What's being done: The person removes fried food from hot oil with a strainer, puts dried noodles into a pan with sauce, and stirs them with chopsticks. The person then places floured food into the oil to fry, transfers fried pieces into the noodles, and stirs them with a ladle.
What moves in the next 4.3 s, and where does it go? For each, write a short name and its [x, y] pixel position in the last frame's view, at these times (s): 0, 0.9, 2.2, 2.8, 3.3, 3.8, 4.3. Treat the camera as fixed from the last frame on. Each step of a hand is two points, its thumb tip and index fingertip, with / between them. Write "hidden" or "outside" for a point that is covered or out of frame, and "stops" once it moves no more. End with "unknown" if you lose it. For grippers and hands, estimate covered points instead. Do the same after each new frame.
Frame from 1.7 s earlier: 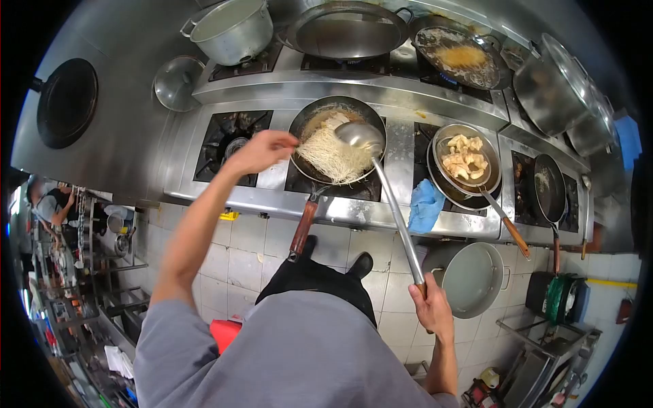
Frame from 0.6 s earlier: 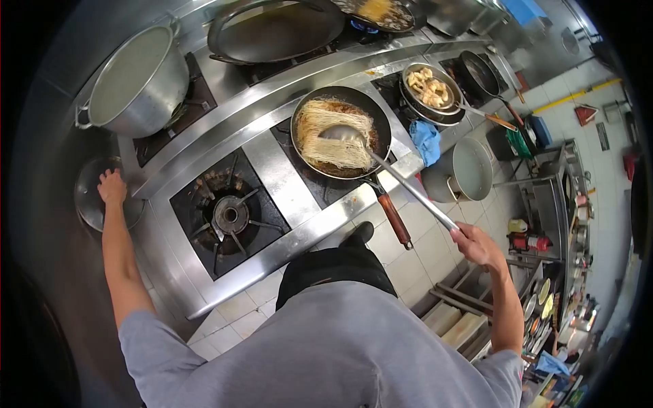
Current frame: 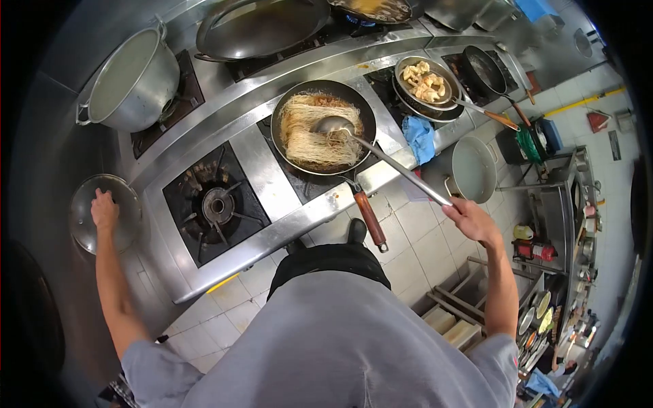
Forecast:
long steel ladle with wooden handle: [390, 161] [427, 151] [391, 116] [391, 124] stops
glass lid with black knob: [105, 213] [239, 175] [330, 127] stops
bundle of noodles: [319, 133] [354, 129] hidden hidden hidden hidden hidden
left hand: [108, 200]/[106, 194] [237, 169]/[226, 155] [344, 118]/[334, 108] [347, 124]/[334, 104] [340, 128]/[331, 115] [320, 250]/[316, 247] [333, 236]/[321, 234]
right hand: [446, 205]/[455, 214] [489, 189]/[496, 190] [416, 157]/[420, 149] [390, 158]/[390, 159] [399, 232]/[391, 231] [391, 233]/[379, 235] [367, 315]/[368, 314]

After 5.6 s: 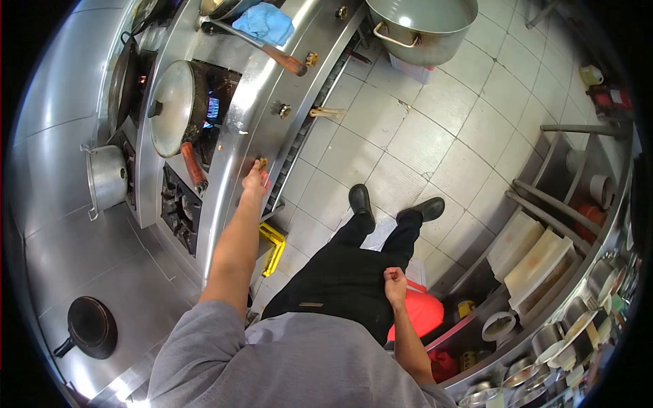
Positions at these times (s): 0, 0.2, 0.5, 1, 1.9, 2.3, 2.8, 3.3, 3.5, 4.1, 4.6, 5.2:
left hand: [258, 157]/[261, 165] [258, 156]/[261, 165] [258, 155]/[261, 165] [258, 156]/[261, 164] [289, 186]/[284, 190] [339, 233]/[333, 234] [408, 237]/[406, 227] [401, 187]/[390, 185] [406, 184]/[397, 180] [475, 95]/[476, 97] [512, 141]/[512, 144] [494, 178]/[487, 179]
right hand: [386, 269]/[387, 269] [387, 268]/[388, 268] [388, 267]/[388, 268] [388, 267]/[388, 267] [384, 278]/[397, 268] [413, 283]/[422, 285] [456, 291]/[453, 301] [482, 300]/[479, 296] [514, 295]/[512, 291] unknown

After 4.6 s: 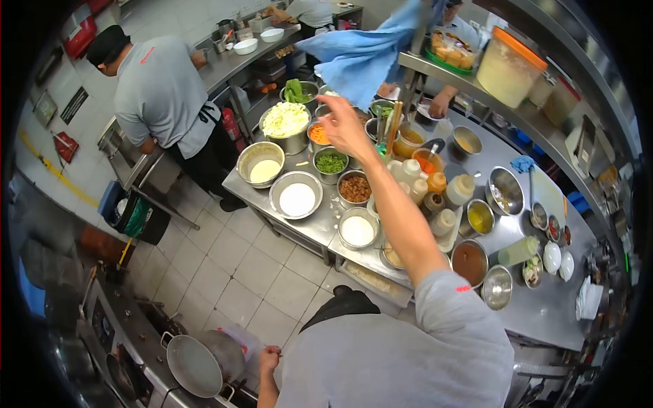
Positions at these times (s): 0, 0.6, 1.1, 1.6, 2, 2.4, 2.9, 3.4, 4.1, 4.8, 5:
pair of long wooden chopsticks: hidden hidden [252, 364] outside outside hidden hidden hidden hidden hidden hidden
long light blue towel: [359, 56] [378, 75] hidden hidden hidden hidden hidden hidden hidden hidden hidden
left hand: [276, 348]/[278, 346] [301, 363]/[303, 365] [328, 399]/[327, 398] outside outside outside outside outside outside outside outside
right hand: [324, 118]/[323, 95] [388, 99]/[392, 93] [221, 346]/[223, 339] outside outside unknown

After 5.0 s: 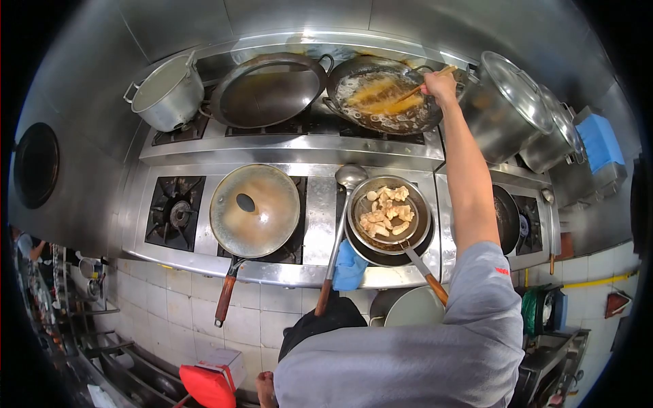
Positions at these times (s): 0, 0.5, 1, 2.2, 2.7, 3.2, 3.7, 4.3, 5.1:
pair of long wooden chopsticks: [426, 84] [417, 82] [416, 81] [437, 88] [413, 89] [428, 85] [464, 132] [526, 267] outside
long golden battered piece: [369, 92] [369, 92] [369, 92] [369, 92] [372, 94] [380, 99] stops
left hand: [270, 371]/[270, 371] [270, 369]/[271, 368] [272, 372]/[273, 372] [269, 372]/[272, 371] [264, 367]/[266, 363] [267, 372]/[270, 371] [254, 360]/[259, 359] [215, 347]/[217, 348] [269, 349]/[262, 345]
right hand: [427, 72]/[429, 76] [417, 68]/[418, 74] [414, 69]/[412, 71] [440, 78]/[439, 80] [415, 77]/[414, 78] [432, 73]/[431, 75] [475, 119]/[473, 118] [545, 286]/[542, 285] outside

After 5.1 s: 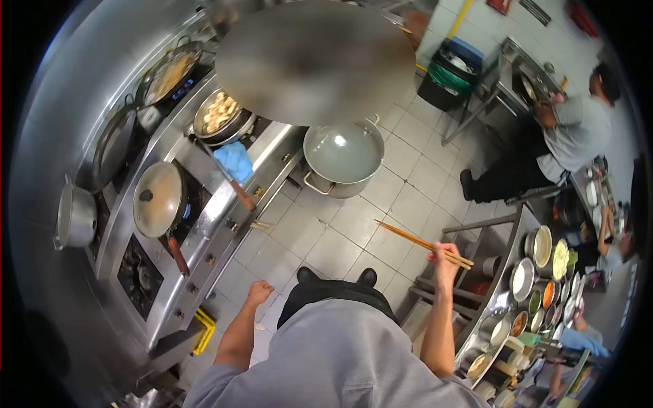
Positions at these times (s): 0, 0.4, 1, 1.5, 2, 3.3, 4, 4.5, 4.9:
pair of long wooden chopsticks: [425, 244] [524, 298] [488, 271] [429, 262] [347, 239] [285, 145] [273, 136] [255, 144] [253, 163]
left hand: [275, 285]/[269, 289] [322, 275]/[319, 277] [338, 266]/[334, 268] [300, 324]/[298, 326] [275, 294]/[274, 295] [352, 278]/[348, 280] [286, 317]/[287, 317] [145, 214]/[138, 205] [146, 196]/[144, 189]
right hand: [439, 241]/[439, 247] [535, 297]/[530, 302] [505, 266]/[498, 270] [430, 254]/[429, 256] [346, 232]/[347, 232] [276, 141]/[279, 141] [266, 130]/[267, 134] [249, 137]/[253, 140] [248, 152]/[254, 152]

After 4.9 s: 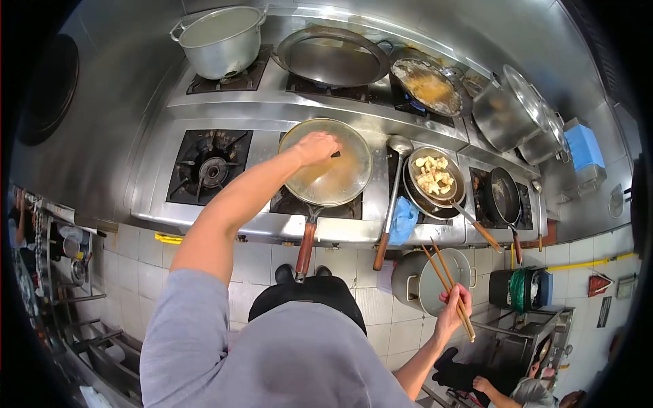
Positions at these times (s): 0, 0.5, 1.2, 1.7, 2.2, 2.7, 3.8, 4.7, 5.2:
glass lid with black knob: [325, 161] [331, 116] [338, 94] [337, 93] [356, 103] [348, 111] [200, 164] [209, 165] [209, 165]
pair of long wooden chopsticks: [449, 289] [410, 200] [366, 173] [367, 172] [376, 174] [374, 169] [348, 184] [378, 167] [373, 151]
bundle of noodles: hidden [319, 175] [311, 170] [316, 172] [315, 176] [313, 182] [303, 162] [322, 166] [322, 167]
left hand: [331, 156]/[335, 147] [316, 109]/[311, 102] [313, 79]/[312, 84] [316, 77]/[310, 82] [339, 86]/[326, 77] [335, 97]/[327, 75] [200, 162]/[202, 149] [222, 318]/[214, 308] [229, 333]/[221, 326]
right hand: [458, 284]/[455, 282] [414, 195]/[409, 193] [357, 159]/[354, 163] [361, 158]/[357, 161] [368, 160]/[362, 164] [352, 154]/[352, 152] [342, 173]/[339, 178] [374, 157]/[370, 161] [358, 139]/[354, 145]

